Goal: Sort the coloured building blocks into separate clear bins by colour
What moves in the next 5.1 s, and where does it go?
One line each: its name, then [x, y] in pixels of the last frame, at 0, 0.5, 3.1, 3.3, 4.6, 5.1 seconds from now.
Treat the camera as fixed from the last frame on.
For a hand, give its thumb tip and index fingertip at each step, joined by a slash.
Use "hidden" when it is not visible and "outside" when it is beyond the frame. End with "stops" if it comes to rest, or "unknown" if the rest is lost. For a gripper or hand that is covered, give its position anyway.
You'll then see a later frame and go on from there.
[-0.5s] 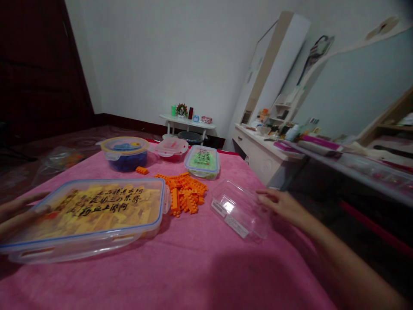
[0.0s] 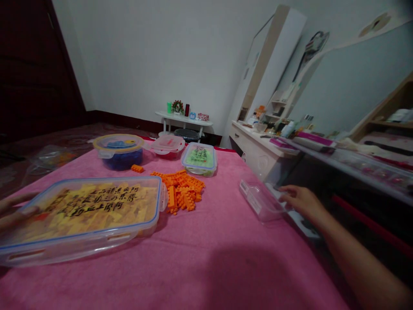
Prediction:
small clear plastic bin with labels: [262, 200] [251, 201] stops
large clear lid with blue rim and black writing: [84, 209] [82, 208] outside outside [47, 232] [47, 232]
large clear rectangular bin: [87, 229] [87, 229] [140, 204] [186, 168] [158, 204] [186, 180]
bunch of yellow building blocks: [90, 215] [90, 215] [138, 201] [182, 166] [155, 205] [182, 183]
right hand: [281, 196]/[277, 191] [216, 198]/[211, 188] [180, 215]/[173, 215] [211, 186]/[209, 179] [203, 209]/[204, 203] [217, 174]/[208, 169]

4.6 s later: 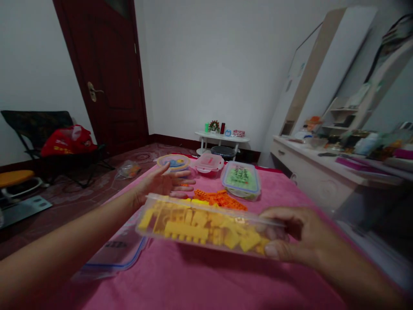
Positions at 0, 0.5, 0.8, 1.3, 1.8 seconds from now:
large clear rectangular bin: [210, 227] [231, 203] [235, 197] [232, 197] [233, 191]
bunch of yellow building blocks: [206, 228] [228, 207] [235, 205] [231, 216] [228, 227]
left hand: [171, 162]/[191, 174] [189, 174]/[202, 177] [201, 173]/[208, 171] [208, 166]/[203, 171] [190, 163]/[193, 165]
right hand: [261, 247]/[260, 239] [271, 205]/[257, 196] unknown

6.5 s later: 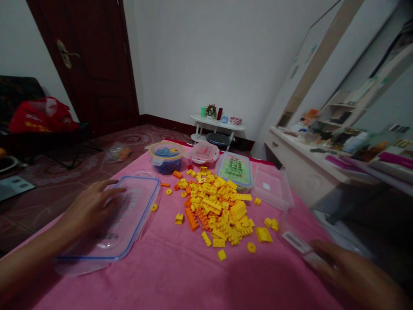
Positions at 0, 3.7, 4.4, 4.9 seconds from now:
medium clear rectangular bin: [234, 177] [233, 171] [211, 181] [177, 190]
bunch of green building blocks: [234, 172] [234, 169] [212, 185] [177, 191]

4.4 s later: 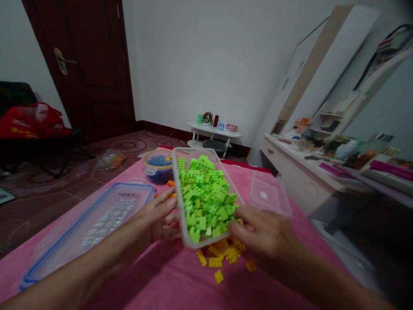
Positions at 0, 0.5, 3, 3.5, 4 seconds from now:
large clear rectangular bin: [270, 195] [269, 197] [269, 224] stops
medium clear rectangular bin: [205, 195] [169, 204] [212, 173] [206, 174] [213, 170]
bunch of green building blocks: [206, 198] [169, 204] [206, 206] [202, 218] [202, 218]
left hand: [181, 200]/[183, 186] [146, 199]/[159, 196] unknown
right hand: [238, 230]/[238, 235] [265, 202]/[261, 195] [236, 193]/[241, 179] [235, 200]/[239, 182] [240, 198]/[248, 182]

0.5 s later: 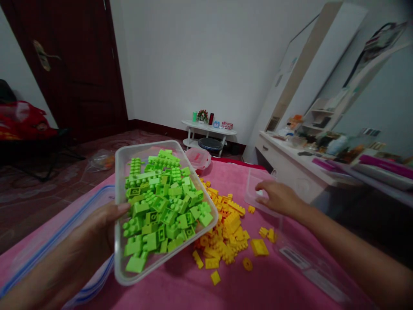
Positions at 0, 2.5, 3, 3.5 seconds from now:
large clear rectangular bin: [265, 195] [265, 224] stops
medium clear rectangular bin: [161, 207] [207, 173] [200, 174] [208, 169]
bunch of green building blocks: [163, 207] [201, 207] [197, 220] [197, 220]
right hand: [260, 200]/[256, 193] [231, 193]/[237, 178] [230, 200]/[235, 181] [236, 198]/[243, 181]

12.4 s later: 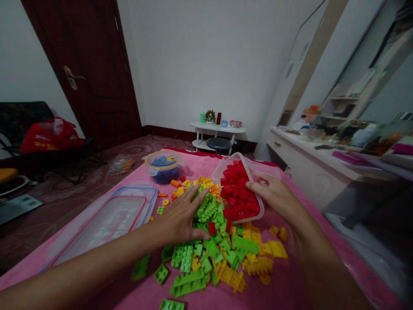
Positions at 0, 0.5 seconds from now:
bunch of red building blocks: [237, 193] [218, 207]
right hand: [243, 183]/[245, 183] [236, 190]/[246, 174]

